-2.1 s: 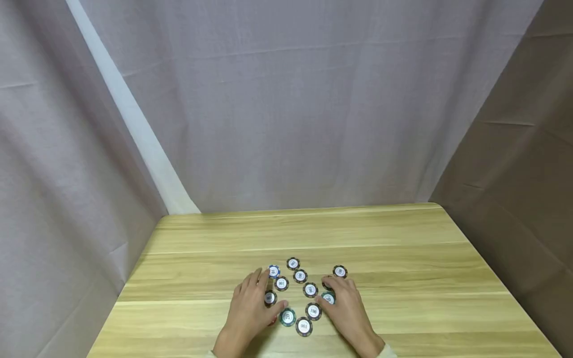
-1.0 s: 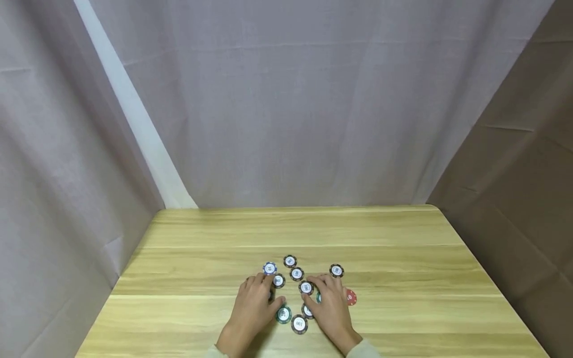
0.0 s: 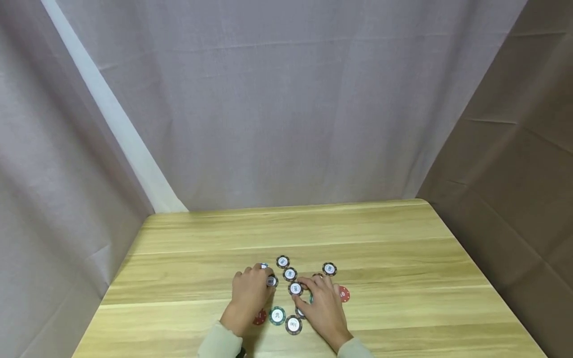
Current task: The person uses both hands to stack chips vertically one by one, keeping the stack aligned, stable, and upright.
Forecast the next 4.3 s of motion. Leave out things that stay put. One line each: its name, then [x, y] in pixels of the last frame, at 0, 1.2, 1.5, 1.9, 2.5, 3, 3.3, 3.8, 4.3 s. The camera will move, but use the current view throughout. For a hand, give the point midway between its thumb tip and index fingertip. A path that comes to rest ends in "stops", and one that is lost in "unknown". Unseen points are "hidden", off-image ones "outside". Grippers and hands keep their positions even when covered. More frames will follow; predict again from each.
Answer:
black poker chip with white center: [271, 281] [280, 283] [288, 286] [289, 288] [294, 290] stops
left hand: [283, 281] [290, 282] [300, 288] [300, 291] [303, 291] [290, 283] [278, 285] [272, 297] [274, 299]

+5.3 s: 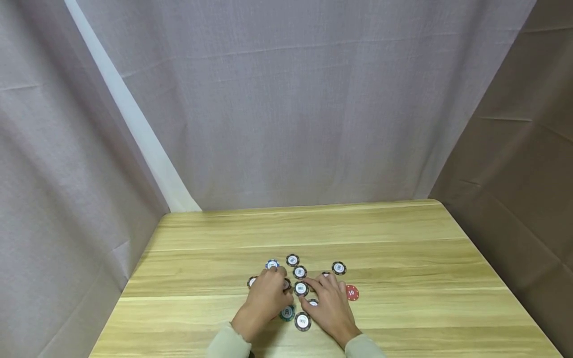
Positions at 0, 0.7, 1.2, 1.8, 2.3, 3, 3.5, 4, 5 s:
black poker chip with white center: [286, 285] [300, 287] [301, 288] [303, 289] [303, 289] [303, 289] [303, 289] [303, 289] hidden
black poker chip with white center: [300, 271] [300, 271] [300, 271] [300, 271] [300, 271] [302, 272] [302, 273] [299, 273] [302, 287]
left hand: [294, 287] [311, 288] [312, 286] [311, 285] [307, 271] [314, 274] [312, 273] [309, 277] [312, 290]

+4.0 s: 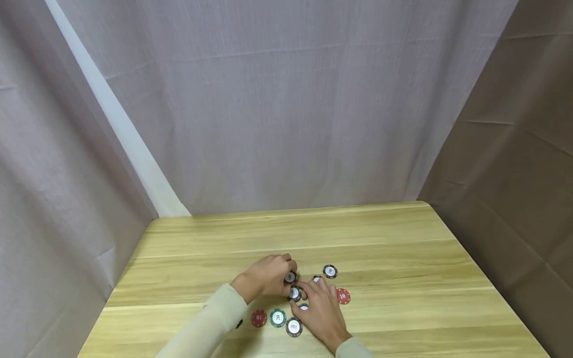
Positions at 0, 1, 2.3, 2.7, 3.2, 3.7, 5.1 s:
black poker chip with white center: [290, 277] [293, 292] stops
red poker chip: [259, 318] [259, 318] [259, 318] [261, 317] [261, 316] [260, 315] [268, 300]
left hand: [301, 281] [304, 294] [277, 307] [269, 316] [270, 316] [270, 316] [278, 301]

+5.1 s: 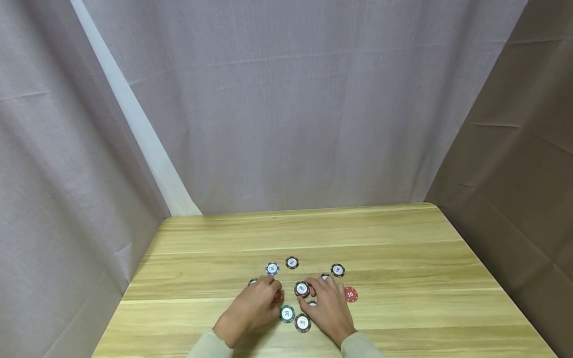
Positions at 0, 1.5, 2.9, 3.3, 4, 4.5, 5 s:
red poker chip: [278, 296] [303, 289] stops
left hand: [287, 297] [311, 286] [292, 283] [274, 286] [268, 288] stops

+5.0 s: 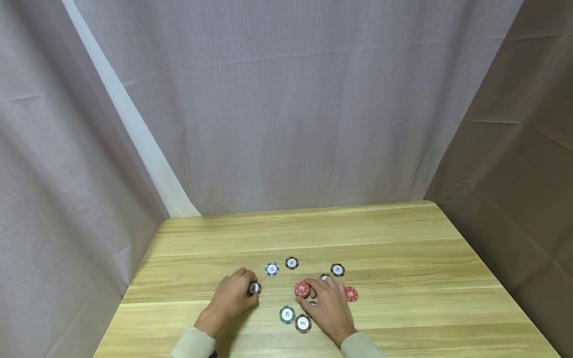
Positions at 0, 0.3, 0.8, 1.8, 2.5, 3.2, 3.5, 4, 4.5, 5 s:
black poker chip with white center: [255, 288] [258, 289] [266, 284] [284, 286] [298, 287] stops
left hand: [265, 288] [269, 289] [278, 284] [297, 283] [311, 287] [314, 287] [315, 286] [304, 276] [300, 287] [297, 315]

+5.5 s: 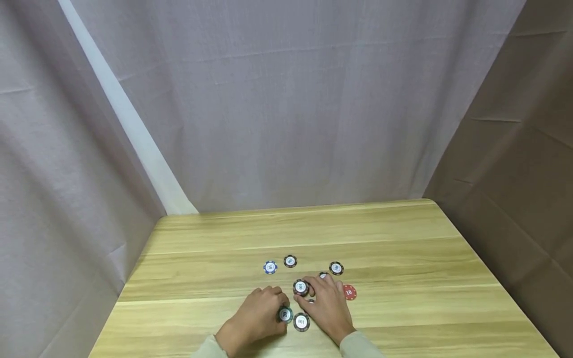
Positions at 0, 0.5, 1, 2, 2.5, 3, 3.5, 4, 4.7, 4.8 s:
green poker chip with white center: [285, 314] [285, 314] [286, 307] [298, 283] stops
left hand: [294, 315] [296, 316] [296, 310] [309, 282] [311, 285] [311, 287] [310, 287] [309, 315] [312, 322] [312, 322]

